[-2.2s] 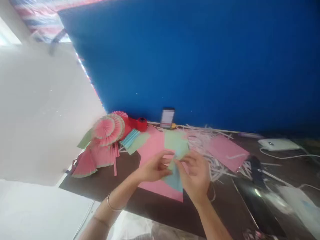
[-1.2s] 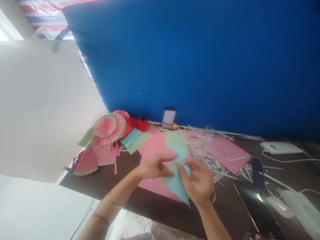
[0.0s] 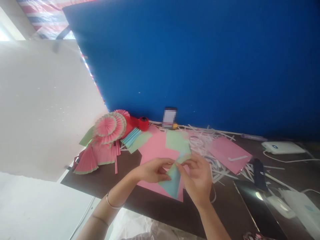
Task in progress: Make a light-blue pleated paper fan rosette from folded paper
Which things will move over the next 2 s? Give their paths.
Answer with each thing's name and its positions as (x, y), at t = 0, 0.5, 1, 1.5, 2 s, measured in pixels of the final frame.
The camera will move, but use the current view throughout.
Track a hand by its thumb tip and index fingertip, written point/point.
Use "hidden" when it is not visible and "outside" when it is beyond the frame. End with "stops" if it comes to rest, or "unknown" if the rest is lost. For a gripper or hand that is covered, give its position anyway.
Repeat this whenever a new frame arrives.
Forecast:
light-blue paper sheet with green edges: (174, 178) (177, 187) (175, 188) (172, 175) (166, 165)
left hand: (172, 179)/(181, 164) (170, 183)/(180, 166) (164, 181)/(177, 166) (163, 173)/(172, 161) (157, 150)/(161, 146)
right hand: (179, 164)/(190, 154) (182, 160)/(189, 153) (179, 161)/(180, 162) (181, 153)/(183, 151) (182, 150)/(181, 147)

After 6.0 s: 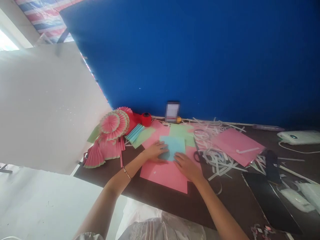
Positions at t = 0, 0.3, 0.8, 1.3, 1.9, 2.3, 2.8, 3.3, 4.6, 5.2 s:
light-blue paper sheet with green edges: (172, 148) (171, 148) (166, 149) (164, 149) (164, 152) (164, 151) (164, 151) (164, 151) (163, 161) (162, 169)
left hand: (166, 163)/(169, 150) (165, 160)/(166, 155) (155, 155)/(161, 153) (151, 146)/(151, 151) (141, 139)/(153, 143) (150, 146)/(152, 146) (149, 146)/(150, 147) (149, 146)/(149, 148) (154, 149)/(154, 150) (152, 147)/(155, 147)

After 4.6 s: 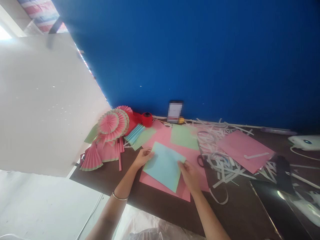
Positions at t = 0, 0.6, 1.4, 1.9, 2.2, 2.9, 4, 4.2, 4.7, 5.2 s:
light-blue paper sheet with green edges: (165, 166) (163, 174) (162, 153) (169, 151) (169, 151) (168, 151) stops
left hand: (155, 152)/(155, 153) (152, 150)/(156, 150) (155, 166)/(158, 165) (153, 160)/(157, 161) (152, 160)/(156, 161) (154, 157)/(153, 159) (150, 158)/(157, 156) (155, 163)/(158, 162) (165, 172)/(162, 158) (159, 168)/(157, 156)
right hand: (178, 162)/(177, 165) (180, 161)/(177, 165) (171, 171)/(167, 164) (177, 165)/(176, 165) (178, 166)/(177, 167) (180, 163)/(180, 160) (178, 160)/(180, 161) (178, 160)/(179, 161) (180, 160)/(179, 160) (180, 158)/(179, 158)

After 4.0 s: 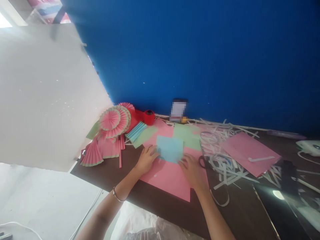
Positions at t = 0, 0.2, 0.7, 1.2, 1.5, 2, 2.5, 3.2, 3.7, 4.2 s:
light-blue paper sheet with green edges: (170, 149) (168, 149) (168, 149) (169, 148) (169, 147) (170, 148) (169, 148) (170, 148) (171, 147) (171, 170)
left hand: (150, 157)/(158, 155) (156, 161)/(159, 161) (165, 171)/(163, 157) (159, 167)/(158, 154) (159, 165)/(159, 154) (157, 164)/(159, 155) (157, 164)/(158, 154) (156, 164)/(158, 154) (156, 157)/(157, 157) (162, 149)/(160, 152)
right hand: (179, 160)/(181, 160) (180, 160)/(180, 161) (181, 159)/(180, 160) (181, 157)/(180, 157) (182, 157)/(180, 158) (160, 169)/(156, 159) (163, 169)/(163, 158) (182, 170)/(181, 163) (186, 161)/(179, 161) (184, 157)/(181, 157)

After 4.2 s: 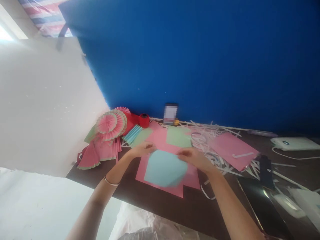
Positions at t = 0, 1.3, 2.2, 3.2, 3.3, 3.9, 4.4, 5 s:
light-blue paper sheet with green edges: (165, 168) (164, 165) (163, 164) (166, 165) (167, 164) (167, 165) (165, 165) (162, 149)
left hand: (156, 148)/(154, 152) (151, 154)/(150, 156) (158, 151)/(159, 147) (163, 154)/(163, 154) (162, 154)/(162, 153) (158, 153)/(155, 155) (155, 153)/(154, 151) (150, 155)/(152, 155)
right hand: (176, 155)/(174, 156) (176, 157)/(172, 159) (170, 152)/(172, 154) (176, 151)/(178, 150) (178, 150)/(179, 148) (174, 153)/(174, 156) (175, 154)/(175, 157) (179, 160)/(171, 159)

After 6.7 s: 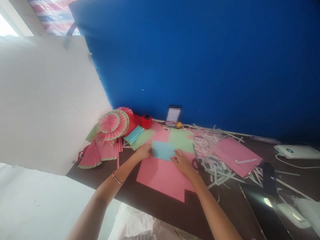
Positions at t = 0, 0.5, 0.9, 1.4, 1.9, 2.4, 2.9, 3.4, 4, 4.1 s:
light-blue paper sheet with green edges: (163, 151) (163, 151) (162, 151) (162, 151) (164, 152) (164, 151) (165, 151) (167, 157) (166, 165) (165, 165)
left hand: (153, 156)/(152, 153) (153, 156)/(151, 154) (152, 156)/(152, 153) (161, 170)/(160, 156) (162, 174)/(161, 157) (163, 174)/(161, 157) (156, 160)/(159, 159) (161, 153)/(162, 155) (166, 154)/(166, 157) (166, 156)/(165, 158)
right hand: (172, 157)/(173, 161) (171, 159)/(173, 162) (171, 160)/(171, 162) (172, 158)/(172, 160) (161, 169)/(159, 158) (168, 172)/(169, 160) (177, 163)/(170, 161) (176, 154)/(174, 156) stops

